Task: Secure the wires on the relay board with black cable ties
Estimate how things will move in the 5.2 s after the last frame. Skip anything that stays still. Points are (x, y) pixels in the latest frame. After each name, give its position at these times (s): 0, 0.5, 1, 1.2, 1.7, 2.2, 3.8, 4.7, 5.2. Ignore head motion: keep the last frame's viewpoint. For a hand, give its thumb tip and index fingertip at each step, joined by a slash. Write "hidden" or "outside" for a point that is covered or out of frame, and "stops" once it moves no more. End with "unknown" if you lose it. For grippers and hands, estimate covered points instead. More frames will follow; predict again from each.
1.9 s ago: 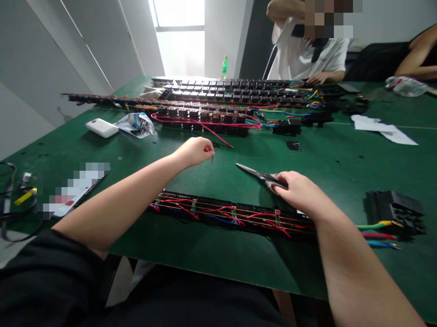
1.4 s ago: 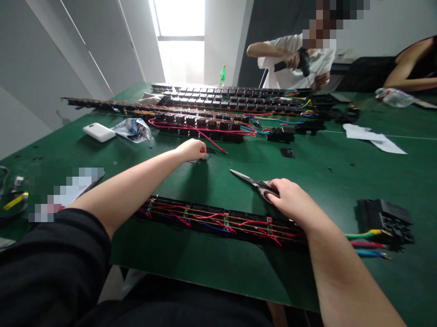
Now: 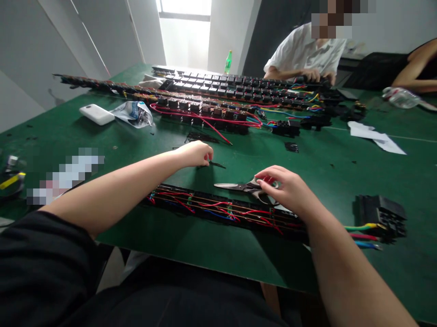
black cable tie offcuts: (216, 164) (216, 163) (216, 163) (217, 165) (214, 163) (285, 155) (298, 147) (298, 146) hidden
left hand: (205, 163)/(209, 160) (213, 180)/(207, 157) (213, 176)/(211, 157) (206, 176)/(206, 156) (199, 179)/(200, 164) (179, 208)/(187, 191) (164, 208)/(172, 192) (165, 206)/(171, 189) (166, 204)/(169, 183)
right hand: (258, 181)/(253, 181) (212, 180)/(224, 160) (208, 176)/(220, 160) (218, 169)/(219, 161) (212, 166)/(212, 158) (278, 159)/(280, 152) (305, 135)/(305, 134) (305, 125)/(305, 126) unknown

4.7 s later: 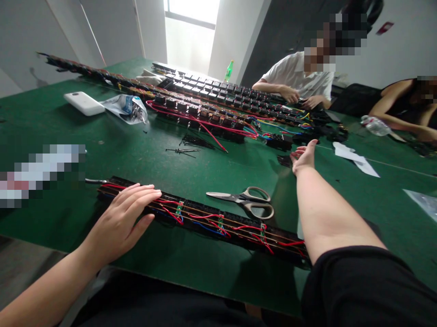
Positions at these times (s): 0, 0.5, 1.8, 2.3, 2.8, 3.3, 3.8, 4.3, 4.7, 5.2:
black cable tie offcuts: (288, 160) hidden (279, 160) hidden hidden hidden (284, 162) stops
small bunch of black cable ties: (182, 151) (182, 151) (182, 151) (182, 151) (182, 151) (182, 151) (188, 151) (197, 175) (197, 174) (193, 176)
single black cable tie: hidden hidden hidden hidden hidden hidden hidden hidden (192, 174) (198, 228)
left hand: (150, 213)/(160, 195) (152, 211)/(158, 188) (155, 208)/(159, 185) (158, 209)/(163, 188) (158, 208)/(163, 189) (165, 159)/(169, 154) (182, 158)/(183, 149) (185, 169)/(192, 171) (185, 173)/(186, 172) (192, 225)/(202, 217)

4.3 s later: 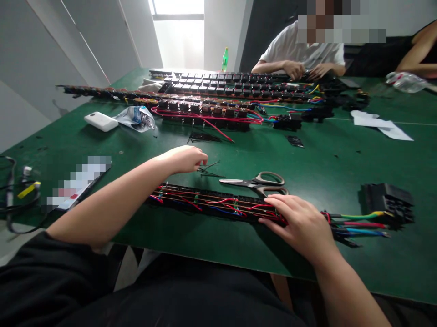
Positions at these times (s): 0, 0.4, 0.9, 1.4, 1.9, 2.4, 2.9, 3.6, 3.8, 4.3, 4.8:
single black cable tie: hidden (203, 167) (215, 212) (223, 217) (232, 224) (255, 173) (249, 179) (234, 196) stops
left hand: (196, 165)/(203, 166) (197, 167)/(198, 167) (210, 210)/(217, 202) (218, 220)/(215, 225) (222, 240)/(233, 236) (224, 216)/(229, 207) (226, 206)/(226, 210) (225, 207)/(226, 209) (229, 211)/(229, 214) stops
right hand: (261, 218)/(260, 200) (260, 214)/(263, 198) (227, 227)/(218, 209) (227, 227)/(213, 216) (231, 232)/(219, 220) (249, 176)/(249, 163) (243, 180)/(248, 171) (235, 188)/(241, 188) (235, 192)/(240, 194) (235, 192)/(238, 192) (234, 195)/(233, 190)

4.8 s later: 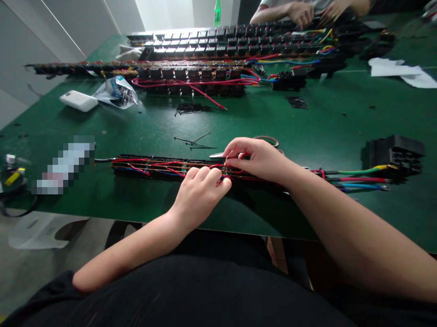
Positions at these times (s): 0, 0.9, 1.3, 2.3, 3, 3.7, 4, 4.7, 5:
left hand: (221, 180)/(223, 183) (224, 184)/(228, 187) (224, 182)/(223, 185) (231, 176)/(228, 179) stops
right hand: (225, 163)/(225, 159) (223, 166)/(223, 165) (225, 169)/(225, 169) (227, 173)/(228, 176) stops

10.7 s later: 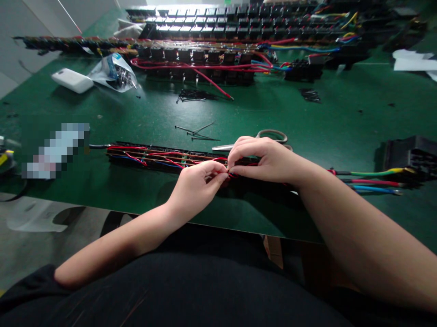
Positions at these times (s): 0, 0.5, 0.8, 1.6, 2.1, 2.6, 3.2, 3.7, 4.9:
left hand: (228, 174)/(228, 175) (230, 173)/(227, 177) (227, 174)/(225, 179) (225, 172)/(227, 177) (227, 173)/(229, 175) (229, 173)/(234, 176) (228, 173)/(232, 176) (230, 185)/(229, 189) (229, 183)/(231, 183)

